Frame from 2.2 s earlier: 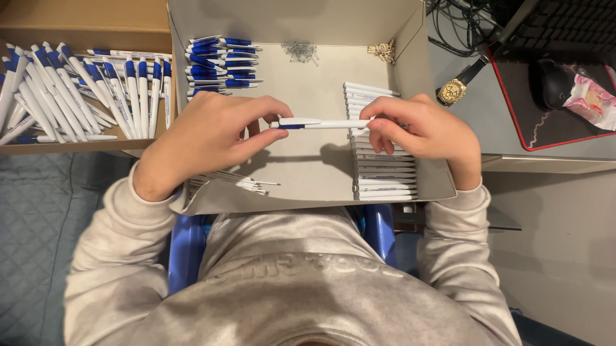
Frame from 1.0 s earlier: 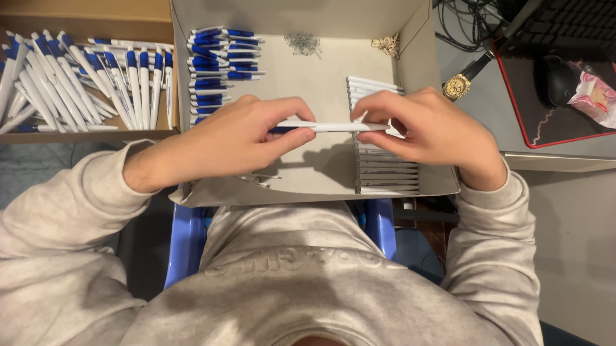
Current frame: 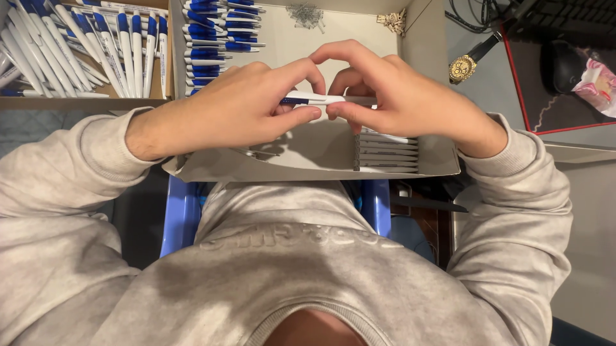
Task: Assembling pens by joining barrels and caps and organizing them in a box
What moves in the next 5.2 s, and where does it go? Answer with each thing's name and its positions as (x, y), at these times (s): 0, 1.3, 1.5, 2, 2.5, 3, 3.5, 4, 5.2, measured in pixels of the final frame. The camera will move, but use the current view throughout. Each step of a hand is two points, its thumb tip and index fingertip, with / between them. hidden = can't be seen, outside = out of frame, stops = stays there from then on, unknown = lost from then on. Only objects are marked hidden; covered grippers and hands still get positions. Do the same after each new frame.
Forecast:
blue pen cap with white clip: (296, 99) (294, 85) (296, 82) (300, 78) (301, 66) (301, 63) (303, 61) (316, 74) (320, 77)
white pen barrel: (351, 100) (343, 85) (352, 85) (359, 85) (363, 85) (363, 86) (372, 90) (359, 90) hidden
left hand: (317, 113)/(316, 97) (309, 92)/(300, 86) (306, 88)/(302, 88) (305, 86)/(309, 84) (294, 71)/(313, 69) (290, 71)/(311, 63) (289, 68)/(304, 57) (306, 80)/(321, 69) (312, 76)/(318, 66)
right hand: (331, 108)/(316, 66) (332, 92)/(316, 74) (337, 89)/(320, 78) (338, 89)/(334, 86) (345, 88)/(336, 87) (336, 93)/(338, 92) (356, 90)/(332, 84) (338, 95)/(314, 98) (330, 96)/(316, 106)

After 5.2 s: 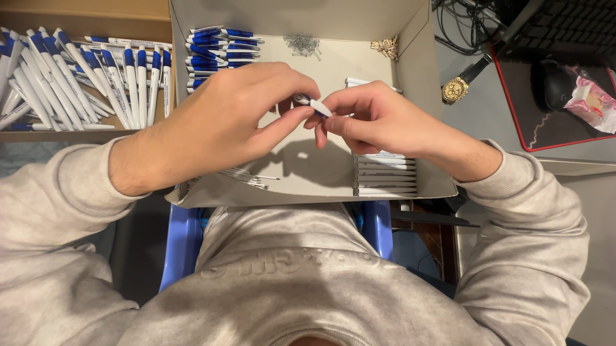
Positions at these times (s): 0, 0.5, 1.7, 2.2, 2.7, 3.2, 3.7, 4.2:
blue pen cap with white clip: (316, 107) (294, 95) (259, 94) (247, 74) (242, 36) (240, 35) (237, 31) (233, 23)
white pen barrel: hidden hidden (436, 15) (441, 17) (432, 55) hidden hidden hidden
left hand: (308, 108)/(313, 99) (275, 101)/(274, 86) (238, 97)/(238, 85) (232, 73)/(227, 66) (216, 26)/(214, 29) (203, 30)/(216, 34) (193, 24)/(207, 40) (204, 27)/(211, 39)
right hand: (326, 122)/(313, 132) (351, 72)/(335, 74) (412, 32)/(403, 43) (409, 34)/(402, 43) (369, 71)/(379, 74) (359, 91)/(371, 94) (357, 92)/(363, 96) (356, 95)/(360, 97)

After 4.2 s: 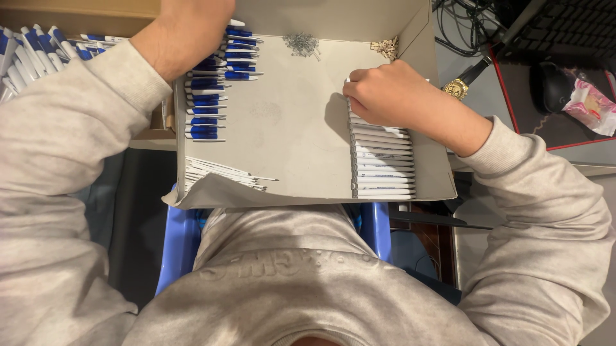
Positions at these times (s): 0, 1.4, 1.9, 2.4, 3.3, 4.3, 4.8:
blue pen cap with white clip: (232, 23) (220, 27) stops
thin white ink refill: hidden hidden (318, 141) (319, 143) (284, 131) (238, 161) (232, 170)
left hand: (203, 27)/(210, 39) (307, 137)/(280, 121) (308, 140)/(278, 138) (308, 144)/(285, 143) (246, 127)/(217, 141) (203, 141)/(182, 148) (176, 134)/(181, 155)
right hand: (355, 96)/(360, 98) (330, 127)/(323, 120) (323, 144)/(324, 134) (322, 148)/(324, 134) (328, 132)/(333, 128) (343, 54)/(335, 48) (354, 24)/(338, 29)

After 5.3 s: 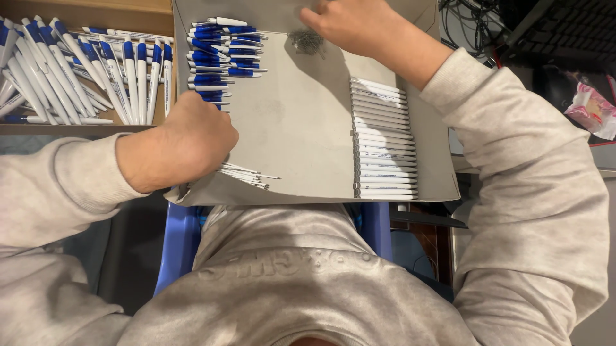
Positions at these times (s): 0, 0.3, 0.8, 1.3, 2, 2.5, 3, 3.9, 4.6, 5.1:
white pen barrel: hidden (330, 32) (361, 90) (365, 121) hidden hidden hidden hidden hidden hidden
white pen with blue cap: (154, 82) (154, 82) (154, 82) (154, 82) (154, 82) (154, 82) (154, 82) (154, 82) (164, 79) (144, 35)
left hand: (203, 145)/(206, 152) (204, 145)/(202, 155) (218, 133)/(224, 144) (278, 165)/(243, 174) (257, 135)/(220, 139) (115, 50)/(108, 50) (163, 82)/(141, 88) (167, 78)/(146, 76) (155, 72)/(147, 80) (127, 49)/(124, 52)
right hand: (350, 10)/(333, 22) (336, 29)/(332, 19) (360, 90)/(350, 86) (366, 123)/(360, 119) (366, 130)/(353, 127) (375, 139)/(358, 139) (372, 136)/(361, 135) (381, 139)/(383, 150) stops

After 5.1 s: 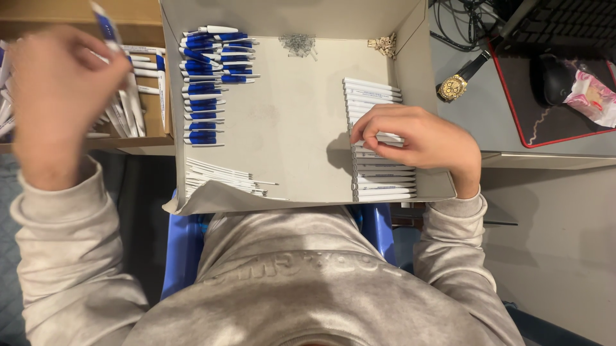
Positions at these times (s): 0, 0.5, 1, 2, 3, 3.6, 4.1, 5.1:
white pen with blue cap: (120, 56) (164, 64) (314, 136) (321, 135) (321, 136) (323, 138) (323, 138) (320, 133)
left hand: (118, 63)/(115, 65) (161, 61)/(148, 49) (298, 139)/(303, 126) (271, 148)/(279, 132) (277, 144)/(284, 137) (274, 144)/(283, 148) (269, 141)/(284, 144) (276, 141)/(289, 127)
right hand: (371, 140)/(381, 152) (368, 139)/(371, 150) (363, 158)/(353, 139) (373, 133)/(380, 153) (376, 129)/(383, 152) (371, 136)/(378, 150) (369, 133)/(359, 141) (373, 125)/(363, 140)

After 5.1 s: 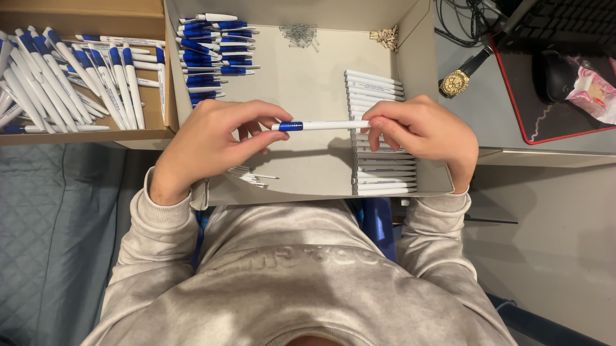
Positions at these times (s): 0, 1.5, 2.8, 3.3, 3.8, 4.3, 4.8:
left hand: (279, 134)/(291, 119) (279, 133)/(288, 133) (276, 132)/(288, 127) (275, 132)/(283, 142) (278, 133)/(289, 113) (275, 131)/(288, 121) (274, 124)/(279, 136)
right hand: (375, 119)/(366, 134) (370, 133)/(363, 126) (371, 130)/(361, 127) (372, 133)/(362, 125) (374, 121)/(363, 128) (376, 120)/(365, 133) (379, 125)/(365, 125)

